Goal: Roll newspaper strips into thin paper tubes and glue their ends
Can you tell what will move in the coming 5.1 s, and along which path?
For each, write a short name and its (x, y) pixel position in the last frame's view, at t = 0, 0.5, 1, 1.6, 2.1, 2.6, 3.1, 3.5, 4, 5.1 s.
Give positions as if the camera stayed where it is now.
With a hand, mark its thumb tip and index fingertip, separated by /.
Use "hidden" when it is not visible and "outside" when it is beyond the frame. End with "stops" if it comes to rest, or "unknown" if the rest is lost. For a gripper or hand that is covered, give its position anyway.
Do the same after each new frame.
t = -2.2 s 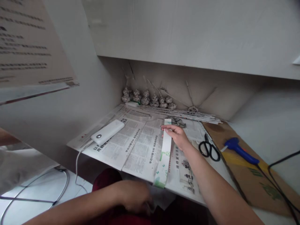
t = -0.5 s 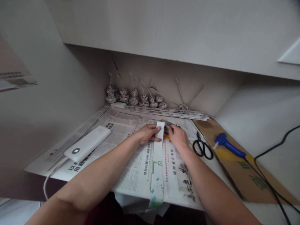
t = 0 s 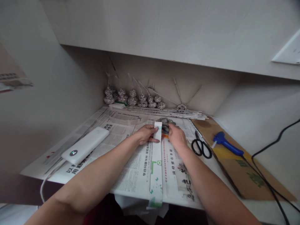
left hand: (160, 128)/(161, 130) (161, 129)/(163, 130) (164, 131)/(166, 132) (164, 130)/(165, 133) (166, 130)/(165, 134) (167, 131)/(167, 135) (168, 134)/(167, 135) (168, 132)/(167, 134) (169, 134)/(167, 136) (169, 137)/(167, 139)
right hand: (171, 128)/(167, 125) (168, 126)/(169, 127) (164, 127)/(161, 128) (165, 129)/(161, 128) (164, 129)/(161, 129) (165, 129)/(163, 130) (165, 128)/(164, 129) (167, 126)/(165, 129) (165, 129)/(163, 130) (162, 127)/(167, 133)

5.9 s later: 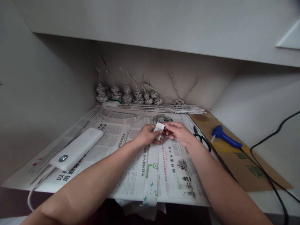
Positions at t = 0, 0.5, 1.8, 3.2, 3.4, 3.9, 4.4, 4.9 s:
right hand: (165, 125)/(161, 126) (162, 127)/(161, 129) (163, 126)/(161, 127) (162, 126)/(161, 127) (163, 126)/(161, 127) (162, 125)/(163, 128) (161, 124)/(167, 130) (160, 127)/(159, 126)

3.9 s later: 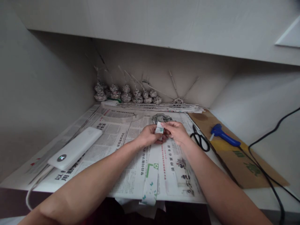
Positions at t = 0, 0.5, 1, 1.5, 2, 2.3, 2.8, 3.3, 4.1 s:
left hand: (165, 136)/(166, 133) (167, 134)/(165, 131) (165, 130)/(164, 132) (167, 133)/(165, 136) (166, 129)/(165, 133) (165, 130)/(164, 133) (165, 130)/(165, 134) (168, 133)/(167, 137) (168, 132)/(168, 139)
right hand: (161, 123)/(162, 127) (160, 123)/(166, 129) (159, 125)/(158, 125) (158, 125)/(162, 129) (165, 126)/(163, 124) (166, 123)/(165, 124) (166, 118)/(165, 117) (160, 124)/(160, 127) (160, 125)/(158, 128)

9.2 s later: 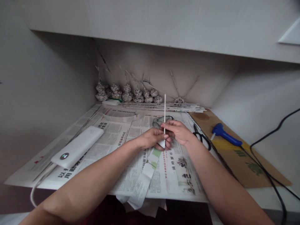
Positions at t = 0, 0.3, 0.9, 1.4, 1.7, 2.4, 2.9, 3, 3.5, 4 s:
right hand: (164, 124)/(163, 127) (164, 124)/(163, 127) (163, 124)/(163, 127) (167, 124)/(165, 124) (166, 120)/(168, 125) (165, 127)/(166, 120) (163, 122)/(160, 125) (163, 122)/(162, 127) (166, 120)/(161, 123) (166, 120)/(168, 124)

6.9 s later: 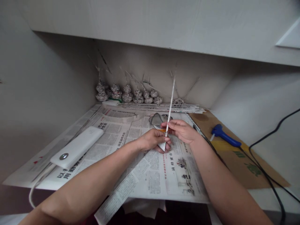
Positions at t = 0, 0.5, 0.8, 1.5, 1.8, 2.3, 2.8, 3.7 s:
right hand: (168, 123)/(165, 124) (169, 118)/(166, 122) (163, 125)/(162, 124) (171, 115)/(170, 114) (170, 117)/(166, 120) (169, 118)/(165, 120) (168, 119)/(164, 122) (169, 122)/(165, 122)

